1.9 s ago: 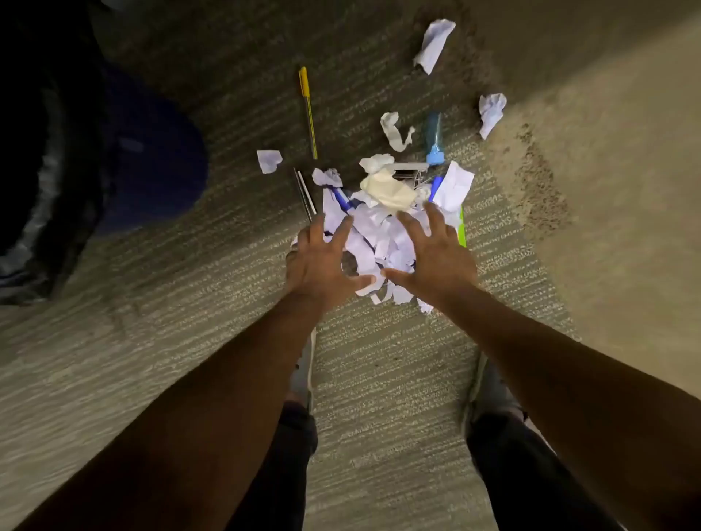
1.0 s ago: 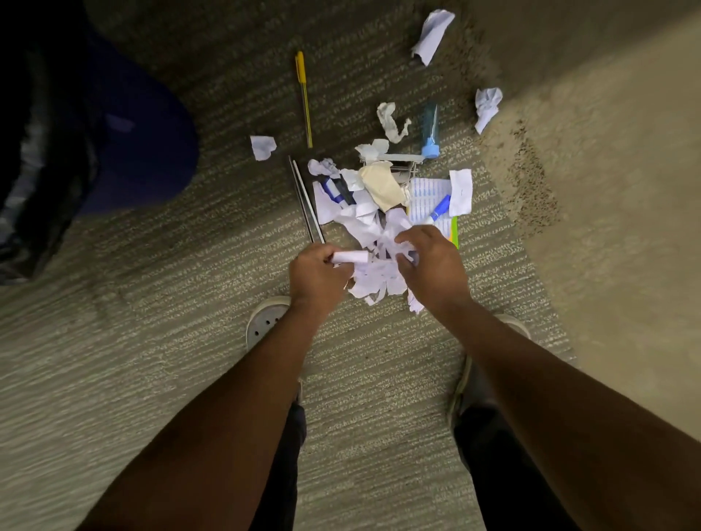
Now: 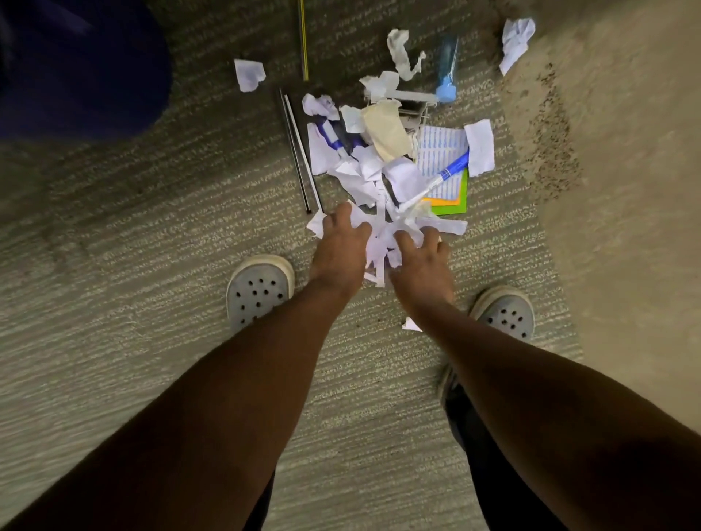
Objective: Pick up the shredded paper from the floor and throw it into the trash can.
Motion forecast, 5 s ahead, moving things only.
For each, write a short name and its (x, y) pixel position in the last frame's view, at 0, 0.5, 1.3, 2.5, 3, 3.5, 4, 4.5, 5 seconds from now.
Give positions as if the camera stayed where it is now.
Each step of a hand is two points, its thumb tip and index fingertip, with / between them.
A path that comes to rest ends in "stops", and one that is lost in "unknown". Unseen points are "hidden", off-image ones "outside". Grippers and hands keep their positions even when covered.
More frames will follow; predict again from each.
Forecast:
shredded white paper: (380, 239) (344, 260) outside (372, 186) (372, 186) (382, 207) (366, 212) (372, 215) (329, 271)
left hand: (357, 250)/(362, 226) (349, 249)/(340, 235) unknown
right hand: (398, 268)/(401, 234) (443, 247)/(436, 242) unknown

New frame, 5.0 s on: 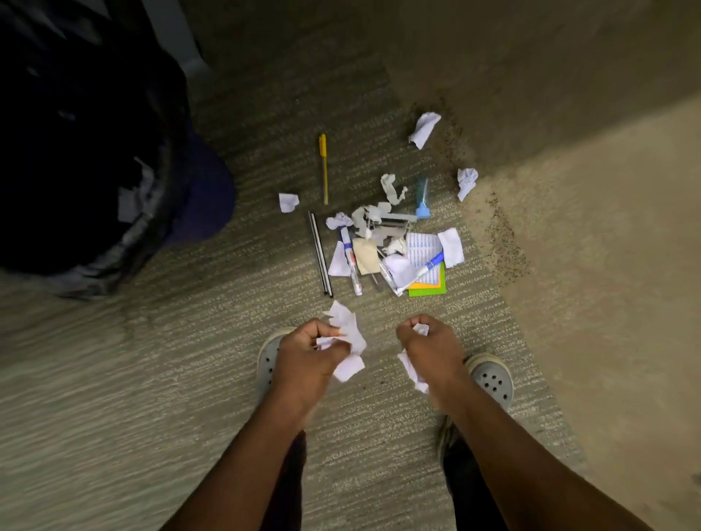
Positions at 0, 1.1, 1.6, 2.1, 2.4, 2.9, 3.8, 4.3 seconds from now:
shredded white paper: (344, 342) (144, 188) stops
left hand: (349, 347)/(345, 345) outside (328, 284)/(321, 268) (334, 335)/(328, 325) (352, 277)/(354, 278) (375, 245)/(366, 250) (351, 284)/(329, 260) (319, 244)/(310, 240)
right hand: (401, 332)/(403, 342) outside/(1, 72) (402, 277)/(406, 274) (451, 249)/(450, 236) (461, 248)/(452, 242) (405, 264)/(409, 261) (394, 278)/(401, 265) (359, 253)/(365, 232)

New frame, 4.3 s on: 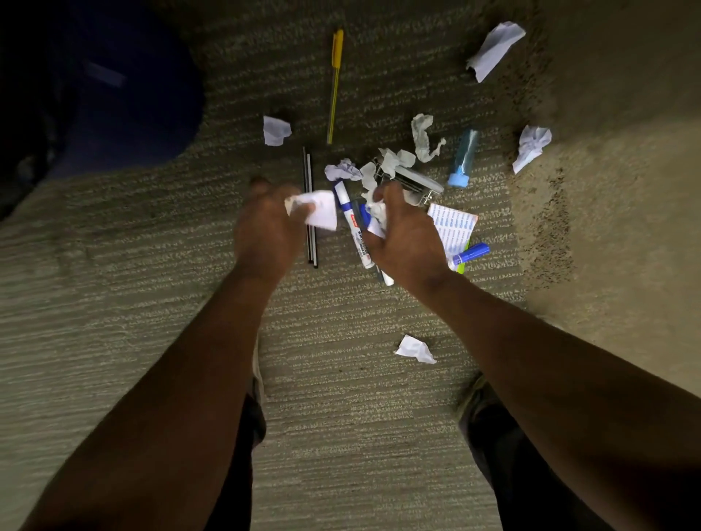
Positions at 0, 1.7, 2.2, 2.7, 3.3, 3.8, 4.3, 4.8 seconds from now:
long crumpled white paper: (495, 50) (495, 50) (495, 50) (495, 50) (492, 76) (418, 130) (433, 133) hidden
right hand: (361, 224)/(374, 195) outside (478, 202)/(489, 182) (525, 142)/(525, 122) (487, 75)/(497, 45) (408, 138)/(405, 102) (410, 135)/(424, 125) (395, 223)/(377, 193)

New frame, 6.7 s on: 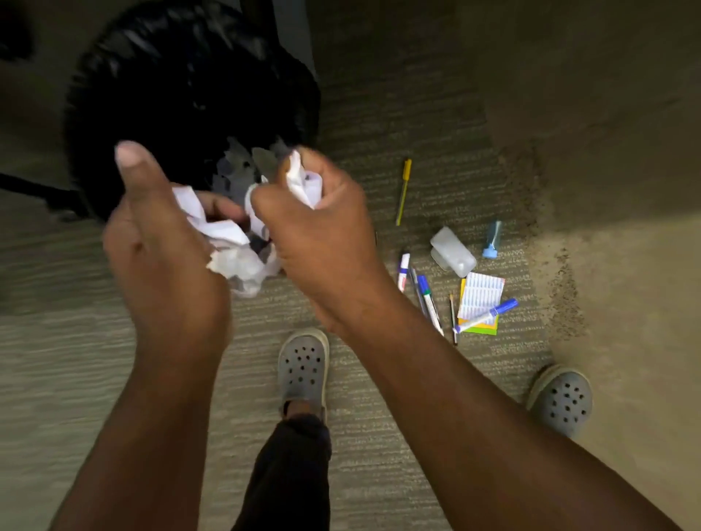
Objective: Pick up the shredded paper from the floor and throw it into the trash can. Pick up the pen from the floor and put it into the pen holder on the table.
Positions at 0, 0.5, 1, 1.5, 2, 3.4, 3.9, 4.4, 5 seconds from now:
shredded white paper: (243, 235) (246, 180) stops
dark grey pen: (418, 293) (418, 293) (418, 293) (418, 293) (418, 293) (418, 293) (418, 287) (403, 262) (364, 303)
white marker with blue cap: (486, 315) (486, 315) (486, 315) (486, 315) (485, 313) (369, 307) (354, 288) (362, 301) (338, 291)
white marker with blue band: (403, 273) (403, 273) (403, 273) (403, 273) (407, 283) (365, 291) (354, 272) (362, 280) (336, 272)
green-banded marker with blue cap: (430, 304) (430, 304) (430, 304) (430, 304) (430, 304) (371, 308) (359, 289) (369, 303) (346, 291)
short dark pencil: (453, 319) (453, 319) (453, 319) (453, 319) (453, 319) (452, 312) (428, 290) (408, 260) hidden
right hand: (251, 205)/(273, 218) (185, 127)/(229, 74) (425, 329)/(423, 325) (490, 314)/(492, 339) (476, 315)/(482, 315) (458, 324)/(457, 320) (423, 301)/(429, 299) (400, 274)/(413, 265) (405, 212)/(417, 193)

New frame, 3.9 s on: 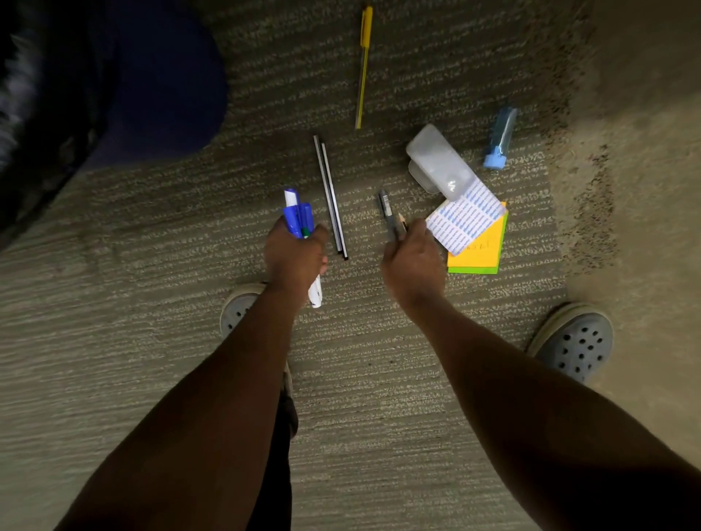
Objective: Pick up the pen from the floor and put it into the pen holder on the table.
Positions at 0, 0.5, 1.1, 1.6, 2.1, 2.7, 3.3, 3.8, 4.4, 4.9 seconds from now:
yellow pen: (363, 67) (363, 67) (363, 67) (313, 95) (299, 212) (400, 363) hidden hidden hidden hidden
dark grey pen: (390, 219) (365, 184) (311, 250) (311, 250) (289, 197) (386, 406) hidden hidden hidden hidden
white marker with blue cap: (296, 230) (300, 250) (267, 236) (245, 244) (230, 270) outside hidden hidden hidden hidden
white marker with blue band: (292, 206) (296, 218) (258, 208) (234, 221) (218, 246) outside hidden hidden hidden hidden
green-banded marker with blue cap: (308, 229) (318, 249) (286, 233) (264, 243) (248, 267) (316, 491) hidden hidden hidden hidden
short dark pencil: (403, 223) (373, 181) hidden hidden (373, 145) stops
left hand: (322, 224)/(310, 228) (336, 239)/(320, 249) (297, 227)/(284, 236) (277, 236)/(264, 245) (261, 258)/(249, 269) (355, 476)/(343, 439) unknown
right hand: (397, 237)/(406, 234) (363, 202)/(382, 187) (364, 103)/(381, 67) (323, 115)/(337, 84) (319, 214)/(322, 198) (387, 404)/(373, 407) unknown

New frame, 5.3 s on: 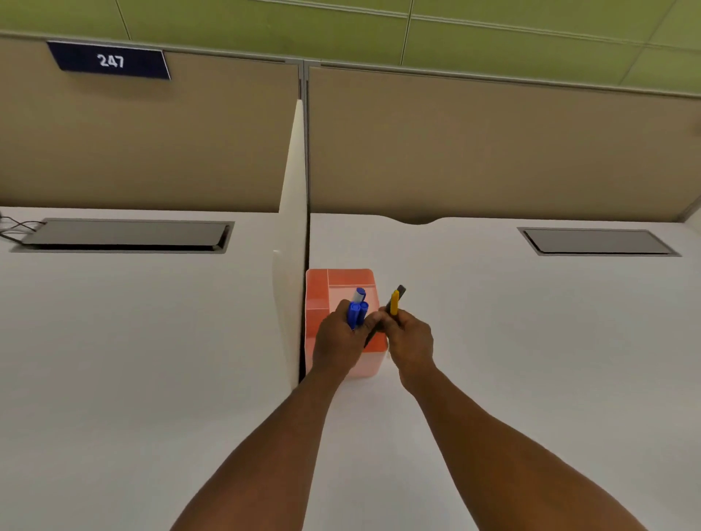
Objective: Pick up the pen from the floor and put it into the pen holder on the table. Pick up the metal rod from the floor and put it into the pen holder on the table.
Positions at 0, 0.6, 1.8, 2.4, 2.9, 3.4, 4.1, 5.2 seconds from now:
yellow pen: (393, 308) (392, 307) (364, 323) (358, 327) (358, 327) hidden hidden hidden
dark grey pen: (387, 312) (390, 299) (385, 329) (384, 331) (384, 331) hidden hidden hidden
white marker with blue cap: (353, 316) (341, 328) (348, 336) (339, 342) (339, 342) hidden hidden hidden
white marker with blue band: (358, 299) (344, 313) (349, 324) (346, 331) (346, 331) hidden hidden hidden
green-banded marker with blue cap: (363, 314) (349, 325) (359, 339) (359, 344) (359, 344) hidden hidden hidden
left hand: (381, 311)/(361, 322) (363, 326)/(345, 324) (373, 342)/(348, 320) (357, 410)/(315, 363) outside outside outside outside
right hand: (381, 309)/(375, 313) (384, 310)/(380, 304) (369, 324)/(383, 320) (404, 418)/(408, 408) outside outside outside outside

